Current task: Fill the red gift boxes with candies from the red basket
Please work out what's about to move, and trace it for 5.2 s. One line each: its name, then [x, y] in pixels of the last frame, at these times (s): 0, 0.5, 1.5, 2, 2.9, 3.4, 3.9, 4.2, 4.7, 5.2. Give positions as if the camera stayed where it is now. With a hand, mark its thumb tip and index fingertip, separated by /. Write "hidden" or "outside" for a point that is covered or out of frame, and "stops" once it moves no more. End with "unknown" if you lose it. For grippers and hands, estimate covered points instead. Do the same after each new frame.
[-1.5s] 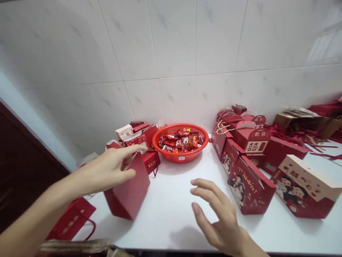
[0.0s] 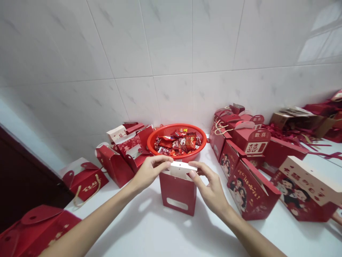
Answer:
left hand: [173, 162]/[174, 164] [176, 164]/[175, 168] [178, 160]/[178, 150] [178, 157]/[180, 153] [181, 149]/[182, 142] [182, 144]/[183, 136] [186, 140]/[183, 136] [178, 140]/[180, 135] [178, 141]/[176, 137] [175, 149]/[174, 140]
right hand: [191, 170]/[187, 165] [191, 176]/[186, 167] [193, 179]/[186, 169] [193, 178]/[186, 169] [194, 178]/[186, 169] [194, 180]/[187, 171] [194, 180]/[186, 170] [193, 180]/[186, 171] [194, 181]/[187, 171] [193, 182]/[184, 176]

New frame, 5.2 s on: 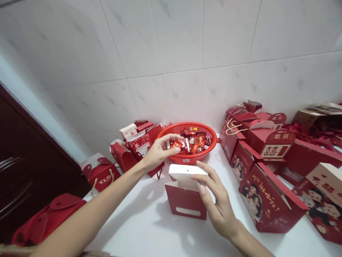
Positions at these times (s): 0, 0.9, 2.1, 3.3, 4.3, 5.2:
red and white candy packet: [178, 143] [187, 169] [185, 174] hidden hidden hidden
left hand: [182, 149]/[182, 140] [191, 179]/[193, 165] [183, 184]/[192, 178] [179, 159]/[183, 152] [187, 143]/[183, 140] [182, 138]/[186, 136]
right hand: [201, 186]/[191, 179] [197, 184]/[195, 162] [198, 186]/[193, 172] [200, 189]/[194, 178] [201, 188]/[194, 179] [202, 184]/[195, 171]

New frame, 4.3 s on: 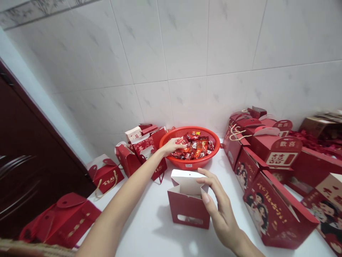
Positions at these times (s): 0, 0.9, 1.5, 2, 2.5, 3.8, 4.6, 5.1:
red gift box with window and white flap: [189, 201] [191, 201] [190, 202] [190, 203] [192, 198] hidden [329, 206] [329, 206]
red gift box with window: [128, 159] [128, 159] [128, 159] [128, 159] [128, 159] [128, 159] [128, 159] [121, 175]
dark red candy packet: [181, 141] [183, 136] [187, 173] [185, 221] hidden hidden hidden hidden
left hand: [190, 147]/[187, 144] [186, 142]/[190, 140] [189, 178]/[196, 171] [186, 181]/[192, 173] [187, 182]/[188, 165] [183, 193]/[183, 194] unknown
right hand: [205, 193]/[197, 184] [206, 189]/[198, 176] [204, 187]/[198, 171] [204, 186]/[197, 172] [202, 183]/[201, 169] unknown

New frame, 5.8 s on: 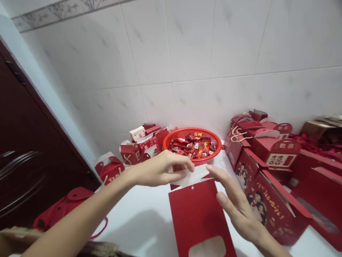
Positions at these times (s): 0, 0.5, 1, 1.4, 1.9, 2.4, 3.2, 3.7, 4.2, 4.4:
red gift box with window: [200, 218] [198, 193] [196, 196] [196, 195] [197, 194] [196, 195] [202, 195] [201, 197] [198, 196] [197, 198]
red candy packet: hidden hidden hidden hidden [180, 141] [180, 142] [200, 155] [207, 170] [198, 215] [198, 215]
left hand: [186, 173]/[193, 174] [194, 160]/[198, 162] [190, 164]/[193, 161] [187, 157]/[189, 152] [188, 149]/[186, 138] [187, 144]/[187, 137] [202, 148]/[209, 133] [208, 175]/[221, 165] [190, 150]/[194, 150] [186, 147]/[188, 148]
right hand: [215, 191]/[207, 169] [210, 184]/[203, 179] [209, 188]/[203, 180] [210, 188]/[204, 180] [210, 188]/[204, 179] [209, 188]/[203, 179] [217, 178]/[213, 184] [214, 182]/[213, 182] [211, 184]/[210, 183] [210, 186]/[208, 183]

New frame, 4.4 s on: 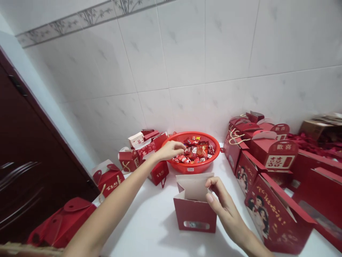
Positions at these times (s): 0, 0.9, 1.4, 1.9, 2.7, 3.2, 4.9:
red gift box with window: [196, 206] [198, 199] [201, 193] [203, 192] [203, 196] [203, 195] [302, 197]
small red candy packet: hidden [187, 146] [199, 166] hidden hidden hidden hidden
left hand: [183, 152]/[187, 152] [192, 153]/[194, 146] [199, 172]/[207, 159] [196, 180]/[204, 155] [197, 181]/[196, 180] [197, 179]/[199, 178] [188, 170]/[189, 175]
right hand: [208, 192]/[206, 189] [210, 190]/[206, 177] [214, 184]/[209, 173] [218, 180]/[211, 172] [214, 181]/[209, 180] [212, 182]/[206, 181] unknown

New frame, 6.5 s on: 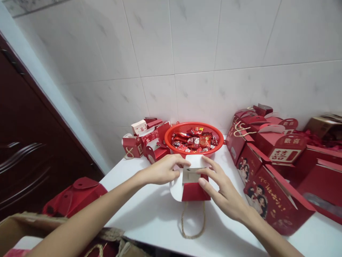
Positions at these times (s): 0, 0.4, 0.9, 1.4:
small red gift box with gold rope handles: [194, 184] [201, 188] stops
left hand: [177, 173]/[192, 168] [182, 178]/[193, 169] [183, 177]/[193, 169] [184, 176]/[192, 168]
right hand: [200, 181]/[195, 175] [219, 175]/[210, 176] [210, 183]/[205, 183] [204, 198]/[201, 184]

